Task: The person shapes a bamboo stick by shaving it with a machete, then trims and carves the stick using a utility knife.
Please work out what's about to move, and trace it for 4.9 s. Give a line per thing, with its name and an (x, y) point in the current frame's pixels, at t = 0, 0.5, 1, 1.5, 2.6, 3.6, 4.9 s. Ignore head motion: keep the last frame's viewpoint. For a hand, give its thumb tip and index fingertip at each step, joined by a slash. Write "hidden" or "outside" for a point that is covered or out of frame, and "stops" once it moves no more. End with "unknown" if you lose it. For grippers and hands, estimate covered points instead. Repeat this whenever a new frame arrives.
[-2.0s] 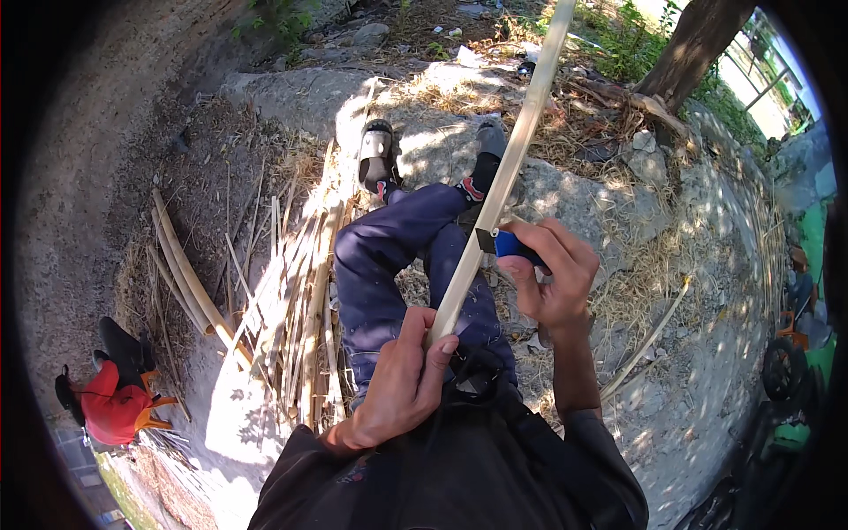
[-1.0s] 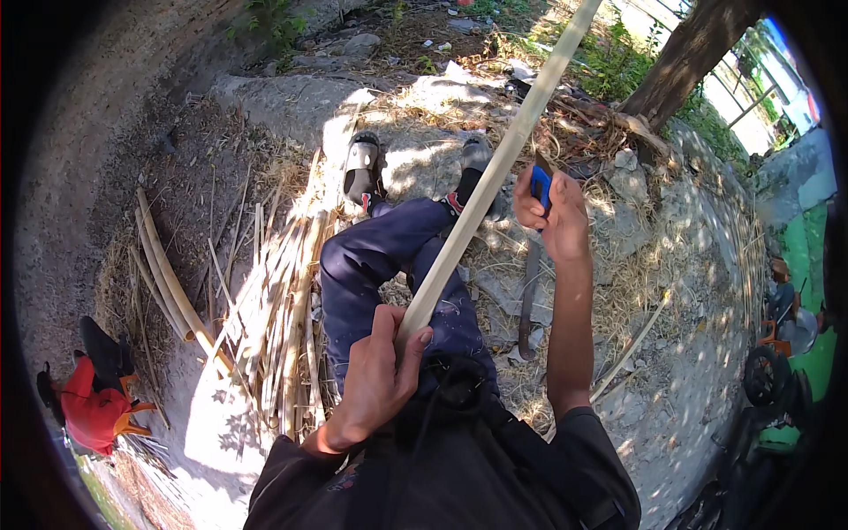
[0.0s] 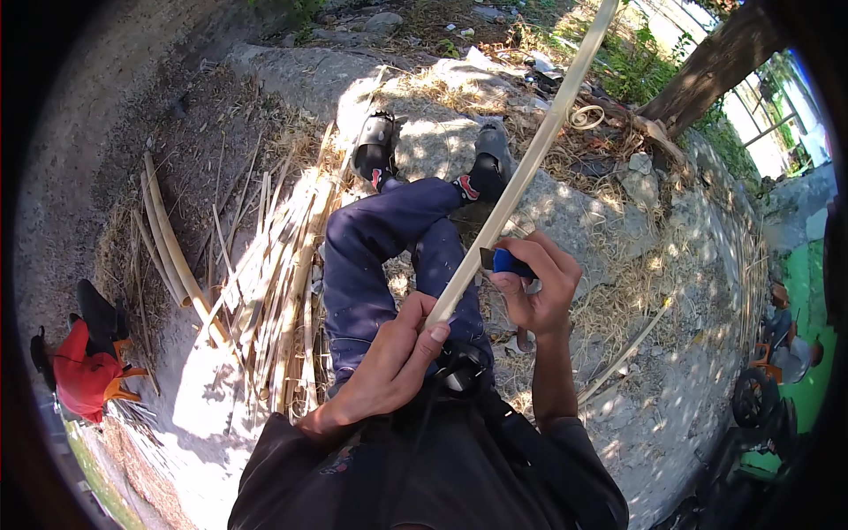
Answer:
long flat bamboo strip: (523, 175) (527, 177) (578, 191) (617, 190) (509, 209) (513, 234) (465, 215)
blue utility knife: (509, 264) (515, 267) (597, 218) (627, 208) (508, 266) (498, 282) (658, 225)
left hand: (442, 322)/(443, 322) (445, 330)/(444, 326) (457, 359)/(447, 344) (465, 357)/(448, 336) (439, 282)/(423, 273) (444, 312)/(430, 311) (414, 301)/(398, 299)
right hand: (481, 280)/(500, 249) (489, 283)/(505, 251) (577, 213)/(592, 197) (635, 221)/(624, 188) (470, 254)/(471, 247) (480, 291)/(498, 267) (670, 218)/(646, 215)

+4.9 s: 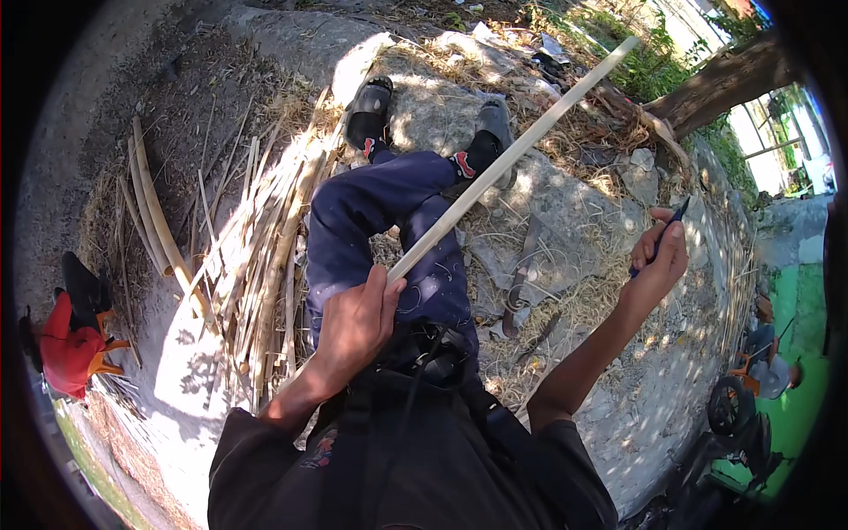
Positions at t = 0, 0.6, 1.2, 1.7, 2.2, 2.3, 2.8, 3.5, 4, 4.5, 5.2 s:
long flat bamboo strip: (466, 200) (513, 230) (518, 246) (503, 244) (509, 253) (506, 251) (495, 233) (458, 220) (496, 250) (507, 251) (516, 263)
blue utility knife: (666, 233) (502, 275) (573, 244) (523, 283) (507, 290) (511, 283) (535, 237) (567, 244) (558, 248) (576, 258) (502, 307)
left hand: (404, 289)/(387, 286) (433, 303)/(423, 307) (432, 317)/(425, 322) (424, 319)/(409, 320) (430, 327)/(415, 323) (429, 325)/(414, 321) (416, 318)/(400, 317) (387, 304)/(367, 309) (409, 319)/(386, 315) (453, 307)/(435, 290) (459, 323)/(438, 308)
right hand: (680, 229)/(655, 221) (482, 281)/(499, 259) (559, 237)/(568, 228) (514, 280)/(523, 264) (486, 295)/(507, 276) (487, 289)/(509, 270) (519, 238)/(537, 225) (585, 222)/(561, 209) (536, 231)/(533, 214) (560, 240)/(551, 227) (484, 314)/(500, 289)

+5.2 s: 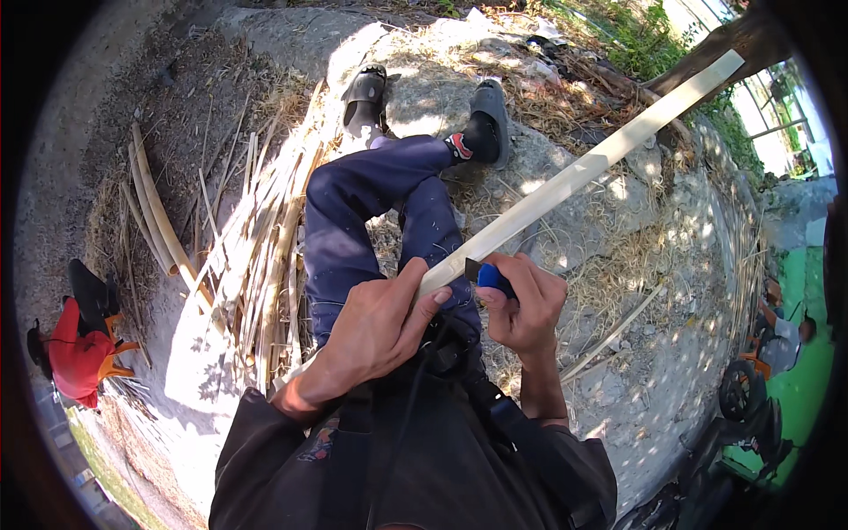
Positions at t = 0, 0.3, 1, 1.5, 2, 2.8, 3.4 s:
long flat bamboo strip: (504, 229) (513, 229) (504, 222) (490, 256) (449, 214) (486, 217) (483, 241)
blue utility knife: (492, 277) (493, 279) (506, 256) (664, 175) (624, 206) (520, 275) (477, 278)
left hand: (445, 294)/(424, 280) (442, 299)/(422, 287) (426, 301)/(405, 293) (393, 341)/(377, 332) (388, 289)/(372, 280) (417, 292)/(400, 287) (417, 314)/(399, 303)
right hand: (471, 284)/(489, 258) (473, 283)/(494, 257) (479, 260)/(504, 236) (668, 160)/(655, 157) (533, 268)/(536, 277) (511, 269)/(518, 251) (457, 281)/(478, 264)

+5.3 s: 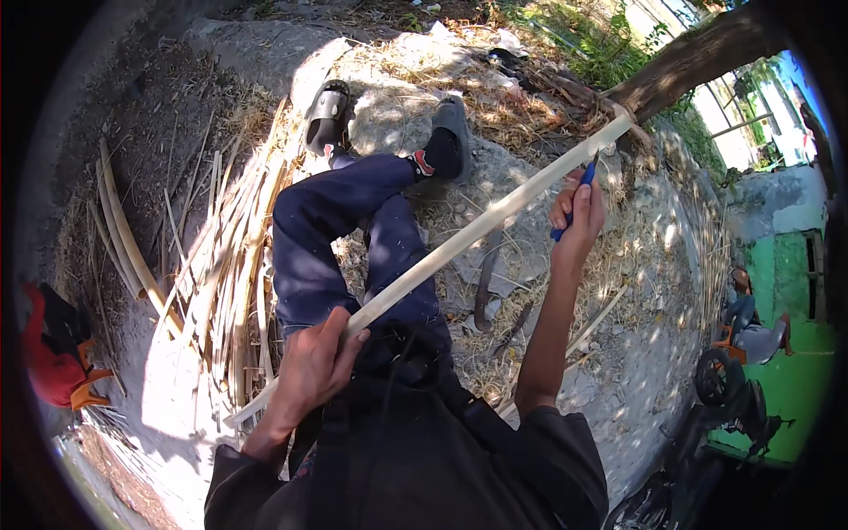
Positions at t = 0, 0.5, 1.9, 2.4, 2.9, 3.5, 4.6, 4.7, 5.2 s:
long flat bamboo strip: (444, 253) (447, 251) (444, 257) (434, 273) (427, 272) (420, 263) (414, 260) (418, 258) (443, 266)
blue utility knife: (579, 193) (456, 283) (447, 282) (429, 307) (420, 309) (409, 308) (474, 269) (479, 256) (527, 239)
left hand: (363, 332)/(344, 331) (386, 327)/(375, 327) (373, 305)/(386, 353) (381, 310)/(385, 345) (388, 321)/(393, 327) (389, 315)/(386, 307) (381, 301)/(392, 303) (385, 302)/(396, 304) (384, 334)/(383, 322)
right hand: (590, 185)/(568, 178) (434, 294)/(456, 269) (433, 293)/(449, 272) (416, 320)/(432, 299) (413, 318)/(427, 299) (402, 319)/(416, 299) (446, 267)/(459, 244) (437, 262)/(457, 234) (491, 227)/(515, 202)

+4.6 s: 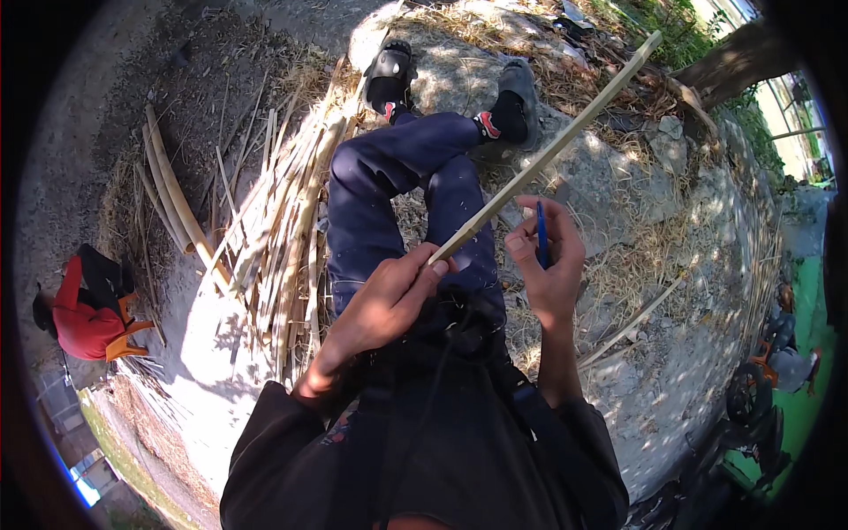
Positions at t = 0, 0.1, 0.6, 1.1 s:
long flat bamboo strip: (480, 220) (484, 218) (510, 230) (495, 226)
blue utility knife: (542, 236) (548, 223) (598, 210) (492, 266)
left hand: (442, 261)/(453, 264) (446, 262)/(457, 265) (441, 297)/(441, 284) (452, 283)/(455, 276)
right hand: (513, 231)/(528, 208) (504, 225)/(526, 197) (562, 193)/(587, 170) (482, 270)/(501, 248)

